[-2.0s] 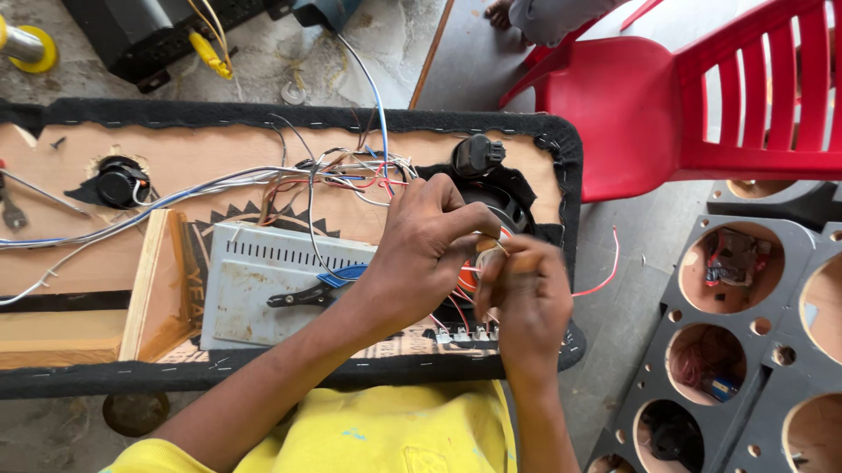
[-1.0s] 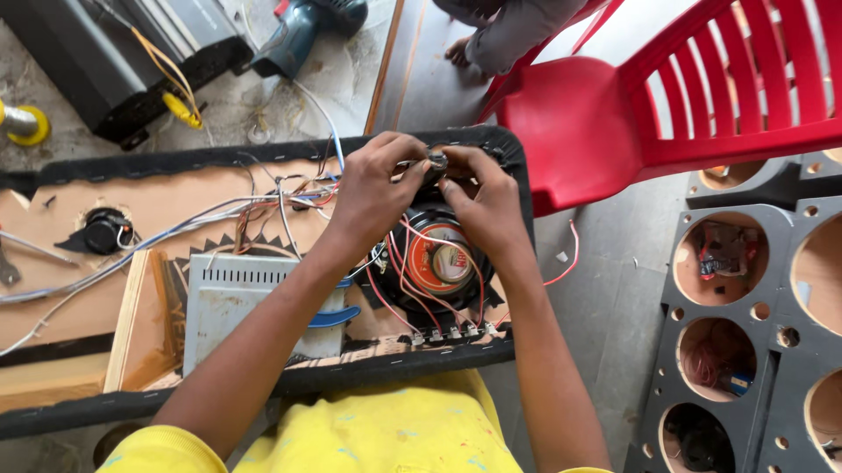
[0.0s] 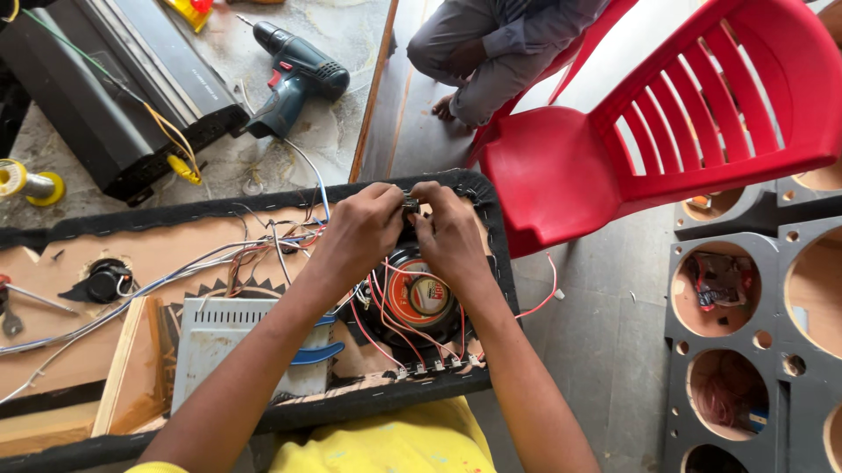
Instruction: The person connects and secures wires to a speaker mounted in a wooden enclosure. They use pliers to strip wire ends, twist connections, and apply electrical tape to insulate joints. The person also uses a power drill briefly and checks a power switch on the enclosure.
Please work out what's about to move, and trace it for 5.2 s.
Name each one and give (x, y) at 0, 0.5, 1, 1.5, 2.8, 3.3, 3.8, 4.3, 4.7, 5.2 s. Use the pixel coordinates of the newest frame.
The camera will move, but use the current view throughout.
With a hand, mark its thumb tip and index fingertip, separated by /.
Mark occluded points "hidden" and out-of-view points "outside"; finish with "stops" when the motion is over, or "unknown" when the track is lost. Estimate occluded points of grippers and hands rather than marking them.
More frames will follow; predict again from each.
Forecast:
red and white twin wire: (395, 321) (395, 321) (395, 321) (395, 321) (395, 321) (401, 336) (481, 440) (399, 415) (438, 466) (418, 381)
thin red wire: (549, 297) (549, 297) (549, 297) (540, 296) (425, 427) stops
left hand: (399, 208)/(398, 201) (406, 218)/(410, 204) (404, 205)/(405, 202) (420, 205)/(408, 184) (360, 310)/(365, 312) (377, 292)/(385, 309) (458, 400)/(447, 388) (392, 366)/(396, 340) (405, 362)/(404, 340) (385, 313)/(397, 291)
right hand: (415, 214)/(418, 191) (411, 212)/(425, 181) (504, 204)/(512, 191) (557, 242)/(556, 240) (519, 272)/(531, 255) (427, 383)/(423, 375) (436, 321)/(433, 316) (408, 430)/(416, 413) (432, 374)/(434, 362) (455, 287)/(429, 308)

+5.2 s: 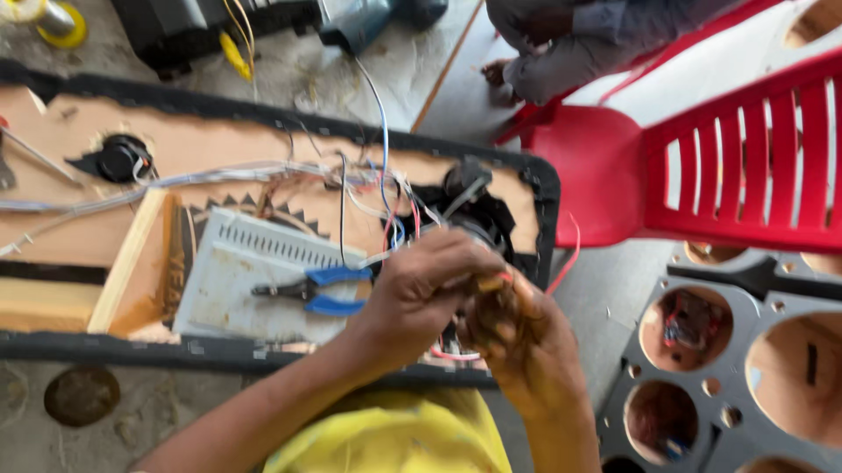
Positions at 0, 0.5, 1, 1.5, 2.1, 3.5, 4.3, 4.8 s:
red and white twin wire: (455, 355) (536, 235) (501, 234) (482, 242) (478, 241) (482, 246) (513, 262) (513, 262)
left hand: (466, 283)/(494, 267) (504, 214)/(502, 178) (465, 185)/(466, 160) (464, 188)/(466, 168) (463, 186)/(465, 168) (460, 187)/(466, 167) (272, 346)/(284, 329) (300, 339)/(306, 332)
right hand: (534, 280)/(501, 291) (516, 211)/(526, 193) (490, 174)/(492, 163) (494, 177)/(487, 163) (481, 186)/(476, 168) (482, 183)/(477, 170) (606, 270)/(611, 258) (610, 356)/(610, 347)

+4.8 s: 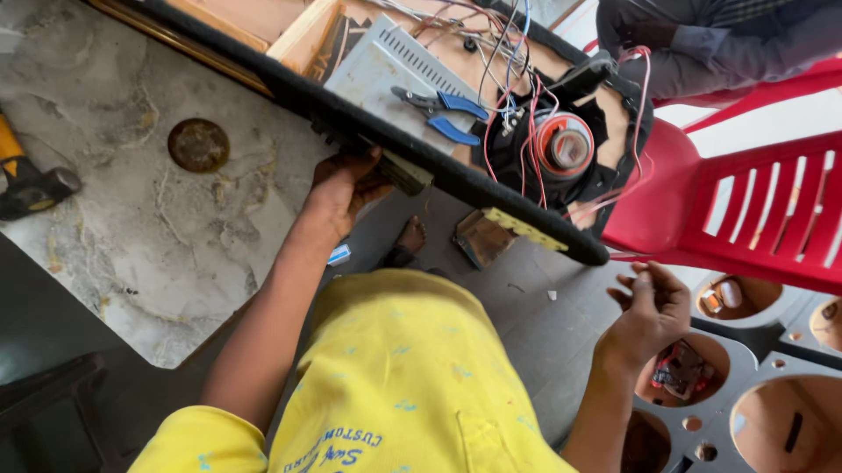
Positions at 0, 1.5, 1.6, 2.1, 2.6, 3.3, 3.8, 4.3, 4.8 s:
left hand: (372, 152)/(376, 153) (346, 192)/(352, 194) (344, 185)/(351, 188) (369, 43)/(372, 50) (297, 63)/(305, 73) (304, 114)/(311, 118) (299, 113)/(309, 130) (305, 119)/(318, 130) (307, 130)/(316, 140)
right hand: (646, 276)/(650, 267) (528, 242)/(519, 235) (534, 249)/(527, 238) (482, 252)/(479, 236) (455, 241)/(475, 209) (460, 211)/(450, 199) (423, 254)/(425, 235) (453, 311)/(455, 299) (461, 362)/(461, 352)

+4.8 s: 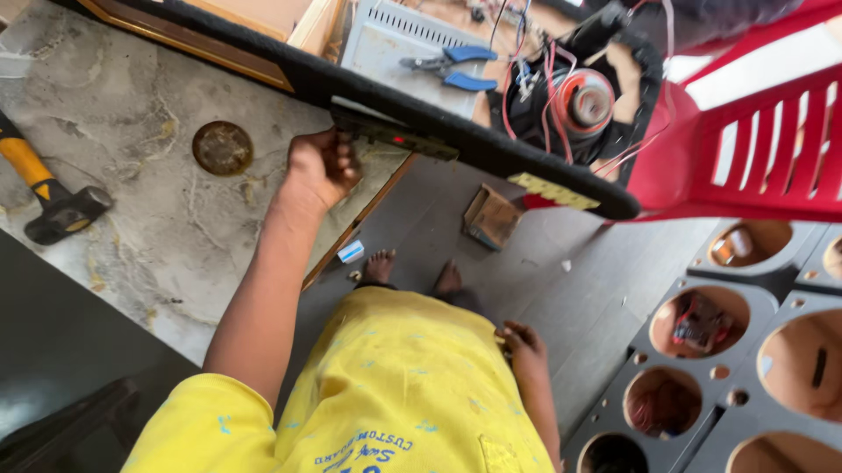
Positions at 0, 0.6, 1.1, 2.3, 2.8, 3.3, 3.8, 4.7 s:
left hand: (330, 131)/(341, 139) (310, 140)/(311, 150) (301, 140)/(307, 151) (426, 358)/(426, 344) (462, 377)/(459, 365) (434, 380)/(430, 367) (381, 341)/(378, 336) (403, 329)/(401, 317)
right hand: (510, 332)/(507, 323) (575, 320)/(569, 313) (574, 307)/(567, 300) (576, 296)/(569, 291) (581, 291)/(575, 286) (562, 282)/(556, 278) (551, 275)/(546, 271) (540, 255)/(534, 249)

